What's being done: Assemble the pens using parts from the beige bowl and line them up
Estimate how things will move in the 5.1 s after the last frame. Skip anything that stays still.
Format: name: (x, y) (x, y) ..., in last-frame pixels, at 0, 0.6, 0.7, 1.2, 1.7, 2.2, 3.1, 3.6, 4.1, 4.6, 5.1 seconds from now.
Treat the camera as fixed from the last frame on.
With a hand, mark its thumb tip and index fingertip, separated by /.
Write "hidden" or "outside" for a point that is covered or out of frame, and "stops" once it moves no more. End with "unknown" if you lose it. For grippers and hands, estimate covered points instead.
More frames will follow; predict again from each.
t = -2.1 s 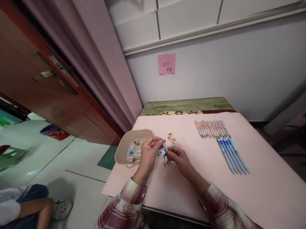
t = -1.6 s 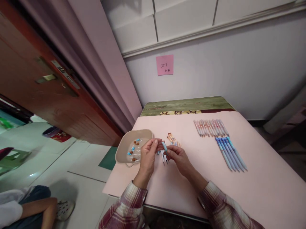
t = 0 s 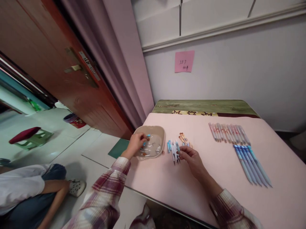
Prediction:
light blue pen upper barrel: (177, 149) (177, 147) (178, 147) (177, 149) (179, 148) (176, 151) (160, 135) (160, 134) (164, 138) (171, 139) (170, 140)
small white plastic pen insert: hidden hidden hidden (174, 141) (177, 140) (173, 146) (156, 129) (157, 127) (161, 133) (169, 134) (168, 135)
right hand: (179, 152)/(177, 151) (179, 151)/(177, 150) (180, 151)/(178, 150) (179, 153)/(178, 152) (180, 153)/(178, 152) (178, 155)/(176, 154) (197, 151)/(195, 151) (177, 139)/(179, 140) (178, 135)/(180, 135) (204, 143)/(203, 144) (194, 146)/(195, 149)

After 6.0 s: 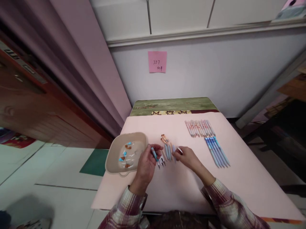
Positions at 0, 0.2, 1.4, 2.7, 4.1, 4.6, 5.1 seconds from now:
light blue pen upper barrel: (154, 153) (152, 155) (155, 156) (158, 160) hidden hidden (156, 150)
gray-blue pen lower barrel: (169, 152) (169, 152) (169, 154) (169, 153) (180, 153) (180, 154) (177, 158)
white pen refill: (180, 150) (180, 159) (179, 143) (176, 135) (166, 153) (167, 156) hidden
gray-blue pen lower barrel: (175, 155) (176, 162) (175, 168) stops
left hand: (152, 144)/(159, 147) (151, 145)/(156, 147) (167, 155)/(165, 154) (171, 160)/(169, 159) (164, 157)/(167, 154) (168, 158)/(167, 156) (162, 151)/(161, 152)
right hand: (173, 153)/(178, 159) (176, 162)/(180, 165) (167, 144)/(167, 146) (176, 127)/(173, 135) (178, 155)/(176, 153) (182, 156)/(178, 154) (175, 158)/(175, 157)

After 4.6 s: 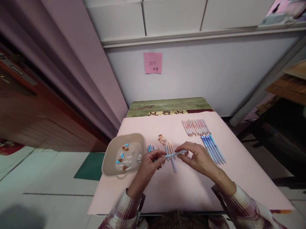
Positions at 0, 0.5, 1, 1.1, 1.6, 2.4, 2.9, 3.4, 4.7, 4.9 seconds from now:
light blue pen upper barrel: hidden (154, 150) (158, 151) (159, 152) (159, 151) (155, 149) (157, 148) (158, 150) (183, 141) (182, 142)
gray-blue pen lower barrel: (178, 153) (174, 157) (174, 157) (174, 158) (171, 157) (169, 159) (167, 159) (167, 161) (181, 155) (182, 156)
left hand: (166, 157)/(165, 155) (160, 151)/(158, 151) (161, 151)/(161, 151) (163, 151)/(162, 151) (165, 152)/(164, 152) (161, 151)/(161, 150) (163, 152)/(164, 152) (165, 154)/(165, 156) (139, 172)/(139, 170) (159, 178)/(161, 170)
right hand: (179, 154)/(176, 153) (173, 157)/(173, 156) (172, 158)/(172, 157) (172, 158)/(172, 158) (174, 156)/(174, 162) (171, 158)/(171, 165) (169, 162)/(171, 169) (166, 166)/(169, 168) (182, 153)/(181, 151) (182, 153)/(181, 152)

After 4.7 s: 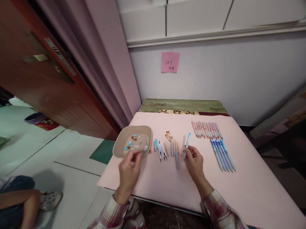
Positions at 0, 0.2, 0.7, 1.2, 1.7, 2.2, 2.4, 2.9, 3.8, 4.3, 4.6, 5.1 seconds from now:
light blue pen upper barrel: (189, 138) (188, 139) (183, 140) (183, 140) (181, 140) (181, 140) (180, 141) (178, 143) (156, 139) (155, 139) (156, 141) (162, 143)
gray-blue pen lower barrel: (185, 151) (186, 153) (184, 155) (184, 155) (183, 154) (183, 155) (183, 155) (180, 158) (160, 150) (160, 149) (161, 150) (167, 152)
small blue pen clicker cap: (131, 144) (131, 144) (131, 144) (131, 144) (131, 144) (131, 144) (131, 144) (131, 144) (147, 132) (151, 133) (154, 136) (160, 139)
left hand: (143, 156)/(143, 154) (161, 168)/(163, 161) (154, 160)/(158, 151) (156, 157)/(159, 149) (161, 153)/(162, 144) (160, 155)/(163, 146) (162, 160)/(166, 152) (123, 138)/(125, 138) (146, 130)/(146, 130) (150, 131)/(149, 131) (152, 132)/(151, 132) (161, 135)/(159, 136)
right hand: (187, 150)/(186, 148) (187, 150)/(186, 149) (184, 152)/(182, 151) (184, 152)/(182, 151) (183, 151)/(181, 151) (182, 152)/(180, 152) (182, 152)/(180, 152) (180, 155)/(179, 153) (162, 154)/(162, 156) (163, 155)/(162, 157) (163, 155)/(163, 157) (167, 158)/(168, 158)

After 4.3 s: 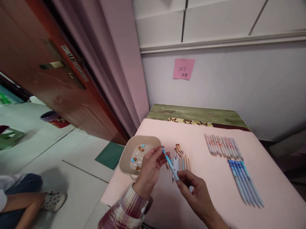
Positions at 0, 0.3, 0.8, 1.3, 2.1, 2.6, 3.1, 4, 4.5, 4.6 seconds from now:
light blue pen upper barrel: (168, 160) (170, 163) (175, 165) (230, 165) (249, 170) stops
gray-blue pen lower barrel: (175, 175) (177, 177) (182, 178) (235, 180) (257, 190) (259, 193) stops
small blue pen clicker cap: (164, 151) (167, 155) (174, 159) (229, 158) (246, 162) (245, 164) stops
left hand: (164, 150)/(162, 148) (166, 151)/(164, 149) (175, 156)/(173, 154) (205, 173)/(198, 166) (155, 162)/(151, 159) (125, 156)/(122, 155) (141, 149)/(142, 149) (183, 202)/(183, 202) (168, 173)/(169, 155) (167, 174)/(169, 154)
right hand: (178, 182)/(176, 183) (179, 182)/(177, 183) (182, 183)/(183, 183) (238, 185)/(236, 183) (259, 180)/(259, 182) (200, 151)/(198, 153) (196, 155)/(195, 156) (194, 155)/(193, 158) (192, 156)/(191, 158) (192, 156)/(191, 158)

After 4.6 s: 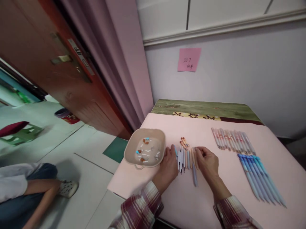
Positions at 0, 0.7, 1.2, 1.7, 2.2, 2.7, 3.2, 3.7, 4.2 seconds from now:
peach-brown pen upper barrel: (170, 152) (174, 149) (182, 146) (178, 146) stops
small white plastic pen plunger: hidden hidden hidden hidden hidden hidden (162, 144) (169, 144) (170, 145)
left hand: (171, 165)/(173, 146) (174, 159)/(172, 136) (154, 148)/(156, 140) (134, 144)/(136, 145) (138, 144)/(141, 144) (140, 145)/(142, 146) (163, 143)/(161, 143) (171, 146)/(168, 145) (167, 146)/(169, 145)
right hand: (196, 148)/(196, 151) (175, 149)/(174, 149) (183, 144)/(181, 142) (179, 145)/(179, 145) (179, 146)/(179, 146) (179, 145)/(178, 145) (177, 146)/(177, 145) stops

